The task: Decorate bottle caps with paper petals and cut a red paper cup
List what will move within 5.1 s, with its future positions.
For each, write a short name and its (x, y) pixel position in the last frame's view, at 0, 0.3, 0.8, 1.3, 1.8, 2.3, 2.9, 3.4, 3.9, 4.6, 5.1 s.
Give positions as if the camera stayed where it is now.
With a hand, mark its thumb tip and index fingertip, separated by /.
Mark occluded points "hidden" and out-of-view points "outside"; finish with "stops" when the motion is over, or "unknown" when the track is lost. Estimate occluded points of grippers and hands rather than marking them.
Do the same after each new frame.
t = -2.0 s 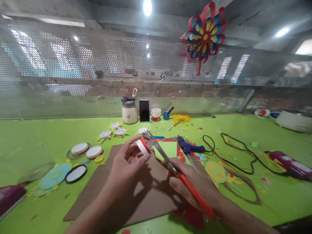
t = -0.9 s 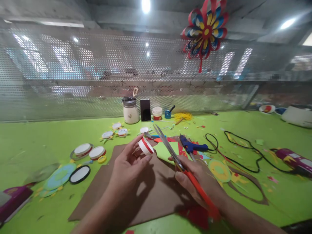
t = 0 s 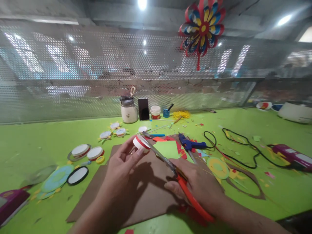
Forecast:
right hand: (166, 183)/(166, 168) (168, 175)/(166, 170) (168, 181)/(166, 170) (167, 189)/(168, 164) (171, 184)/(170, 160) (173, 181)/(172, 159) stops

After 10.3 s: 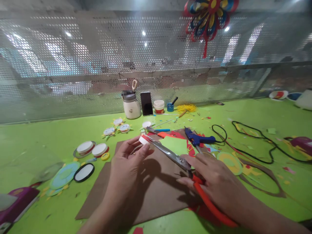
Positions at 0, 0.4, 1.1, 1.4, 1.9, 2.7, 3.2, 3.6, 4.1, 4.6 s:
left hand: (155, 147)/(146, 137) (154, 145)/(147, 137) (149, 143)/(143, 137) (152, 144)/(144, 136) (152, 144)/(144, 136) (151, 142)/(145, 133) (161, 150)/(150, 137) (152, 144)/(145, 137) stops

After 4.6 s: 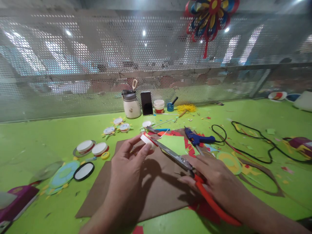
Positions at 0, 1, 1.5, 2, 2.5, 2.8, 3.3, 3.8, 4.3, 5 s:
left hand: (150, 141)/(146, 136) (158, 147)/(148, 135) (152, 142)/(146, 135) (151, 142)/(148, 135) (151, 143)/(148, 136) (150, 139)/(146, 132) (148, 140)/(145, 135) (153, 142)/(146, 136) (152, 141)/(147, 136) (149, 141)/(144, 136)

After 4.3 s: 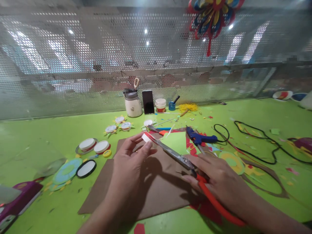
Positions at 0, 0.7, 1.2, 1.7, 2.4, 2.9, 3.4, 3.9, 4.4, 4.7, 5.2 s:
left hand: (154, 140)/(149, 134) (151, 139)/(145, 134) (153, 141)/(145, 133) (158, 145)/(149, 134) (150, 139)/(144, 133) (152, 140)/(145, 133) (151, 141)/(147, 133) (147, 139)/(144, 132) (150, 139)/(145, 133) (150, 139)/(144, 134) (156, 141)/(147, 132)

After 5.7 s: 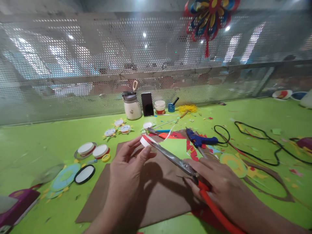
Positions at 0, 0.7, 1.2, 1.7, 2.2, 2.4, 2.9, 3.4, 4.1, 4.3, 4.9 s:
left hand: (149, 144)/(145, 136) (149, 143)/(145, 137) (155, 146)/(145, 136) (155, 146)/(145, 137) (144, 140)/(146, 137) (146, 142)/(144, 137) (146, 142)/(144, 138) (154, 145)/(147, 138) (146, 141)/(143, 136) (146, 142)/(143, 136) (149, 143)/(148, 139)

